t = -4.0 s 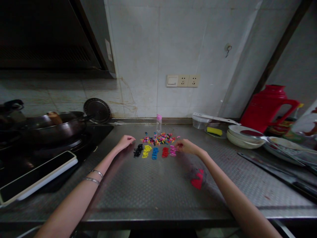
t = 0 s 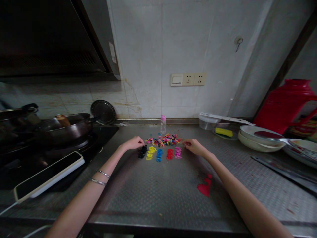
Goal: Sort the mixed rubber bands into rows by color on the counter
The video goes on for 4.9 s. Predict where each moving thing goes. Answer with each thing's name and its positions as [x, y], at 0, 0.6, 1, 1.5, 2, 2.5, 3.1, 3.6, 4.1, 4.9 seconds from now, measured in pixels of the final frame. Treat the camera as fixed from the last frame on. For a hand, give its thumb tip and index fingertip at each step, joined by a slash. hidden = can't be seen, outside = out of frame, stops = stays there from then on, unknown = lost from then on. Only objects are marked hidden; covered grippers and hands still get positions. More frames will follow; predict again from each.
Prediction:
pink rubber band: hidden hidden hidden hidden hidden hidden [147, 140] [147, 139] [174, 148] hidden
right hand: [187, 146]/[182, 144] [184, 144]/[179, 144] [164, 145]/[161, 146] [163, 145]/[162, 146] [160, 144]/[157, 145] [159, 143]/[157, 144] [165, 138]/[163, 137] [174, 138]/[172, 139] [178, 140]/[174, 140] [181, 142]/[178, 143]

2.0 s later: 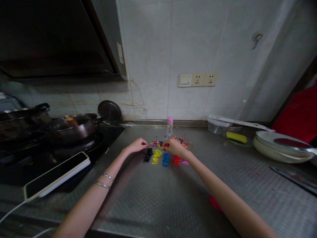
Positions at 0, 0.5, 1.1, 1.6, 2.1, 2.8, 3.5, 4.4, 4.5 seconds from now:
pink rubber band: hidden hidden [152, 142] [152, 141] [181, 152] hidden hidden hidden hidden
yellow rubber band: hidden hidden hidden hidden hidden [186, 143] [188, 141] [159, 150] [159, 150]
left hand: [147, 146]/[149, 148] [150, 144]/[151, 145] [151, 144]/[153, 145] [152, 142]/[153, 143] [179, 152]/[181, 153] [173, 146]/[174, 150] [153, 139]/[154, 140] [155, 146]/[154, 146] [154, 146]/[154, 146]
right hand: [166, 148]/[163, 148] [166, 146]/[163, 147] [172, 141]/[169, 140] [181, 142]/[179, 143] [185, 143]/[181, 143] [188, 146]/[186, 147] [190, 144]/[188, 144] [161, 152]/[156, 150] [162, 151]/[157, 149]

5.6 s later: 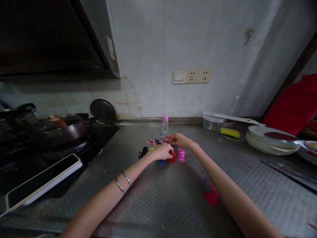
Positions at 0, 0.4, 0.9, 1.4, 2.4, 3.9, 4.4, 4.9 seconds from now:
yellow rubber band: hidden [170, 143] [173, 141] [155, 148] hidden hidden hidden hidden
yellow rubber band: hidden hidden hidden hidden [166, 140] [154, 148] hidden hidden
pink rubber band: hidden hidden hidden hidden hidden [149, 141] [149, 141] [173, 147]
left hand: [171, 157]/[173, 157] [166, 148]/[167, 149] [148, 136]/[149, 136] [149, 142]/[149, 142] [150, 144]/[151, 145] [150, 143]/[150, 143] [149, 141]/[149, 142] [173, 150]/[172, 151]
right hand: [173, 144]/[170, 144] [173, 143]/[170, 144] [173, 143]/[171, 144] [157, 148]/[156, 149] [169, 142]/[166, 141] [156, 150]/[154, 149] [169, 140]/[167, 140] [183, 140]/[181, 142]

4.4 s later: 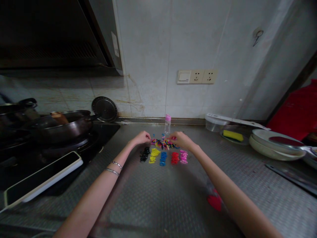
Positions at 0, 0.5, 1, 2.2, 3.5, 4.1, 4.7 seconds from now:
pink rubber band: [151, 141] [176, 148] [184, 155] hidden hidden hidden hidden
yellow rubber band: hidden hidden hidden hidden [150, 141] [155, 149] hidden
left hand: [151, 141]/[151, 142] [175, 151]/[175, 152] [183, 156]/[184, 156] [145, 141]/[146, 140] [150, 142]/[150, 143] [155, 149]/[155, 150] [153, 145]/[153, 146]
right hand: [171, 141]/[169, 140] [185, 141]/[184, 143] [187, 142]/[184, 141] [181, 145]/[175, 144] [183, 149]/[178, 149] [184, 148]/[179, 148] [178, 146]/[176, 141]

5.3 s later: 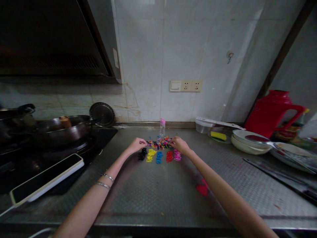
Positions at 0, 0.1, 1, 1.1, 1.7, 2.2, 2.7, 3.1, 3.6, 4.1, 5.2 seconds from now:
blue rubber band: hidden hidden [173, 140] [173, 141] [173, 140] [173, 140] [161, 151] hidden hidden hidden hidden
left hand: [147, 145]/[148, 146] [147, 145]/[147, 146] [146, 145]/[146, 146] [146, 145]/[146, 146] [145, 144]/[146, 145] [145, 144]/[146, 146] [146, 144]/[147, 146] [149, 144]/[150, 142] [152, 143]/[153, 143] [156, 141]/[156, 141] [160, 140]/[160, 143]
right hand: [171, 144]/[170, 144] [171, 143]/[171, 143] [173, 142]/[172, 143] [174, 141]/[172, 142] [174, 140]/[173, 141] [173, 140]/[171, 141] [162, 151]/[159, 151] [169, 146]/[166, 146] [170, 145]/[168, 145] [175, 142]/[172, 141] [176, 145]/[175, 145]

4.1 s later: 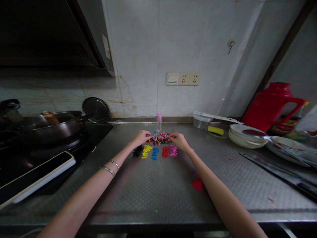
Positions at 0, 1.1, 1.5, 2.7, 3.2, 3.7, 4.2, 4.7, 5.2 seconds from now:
red rubber band: hidden hidden hidden [155, 140] [158, 143] [167, 154] hidden hidden hidden
left hand: [152, 137]/[152, 137] [156, 136]/[156, 139] [146, 134]/[147, 138] [157, 140]/[157, 142] [159, 144]/[159, 145] [166, 155]/[168, 156] [157, 140]/[158, 144] [146, 134]/[147, 137] [145, 133]/[146, 137]
right hand: [171, 138]/[168, 137] [173, 141]/[171, 141] [173, 138]/[172, 140] [159, 139]/[158, 139] [169, 143]/[168, 144] [174, 140]/[172, 140] [174, 141]/[172, 141] stops

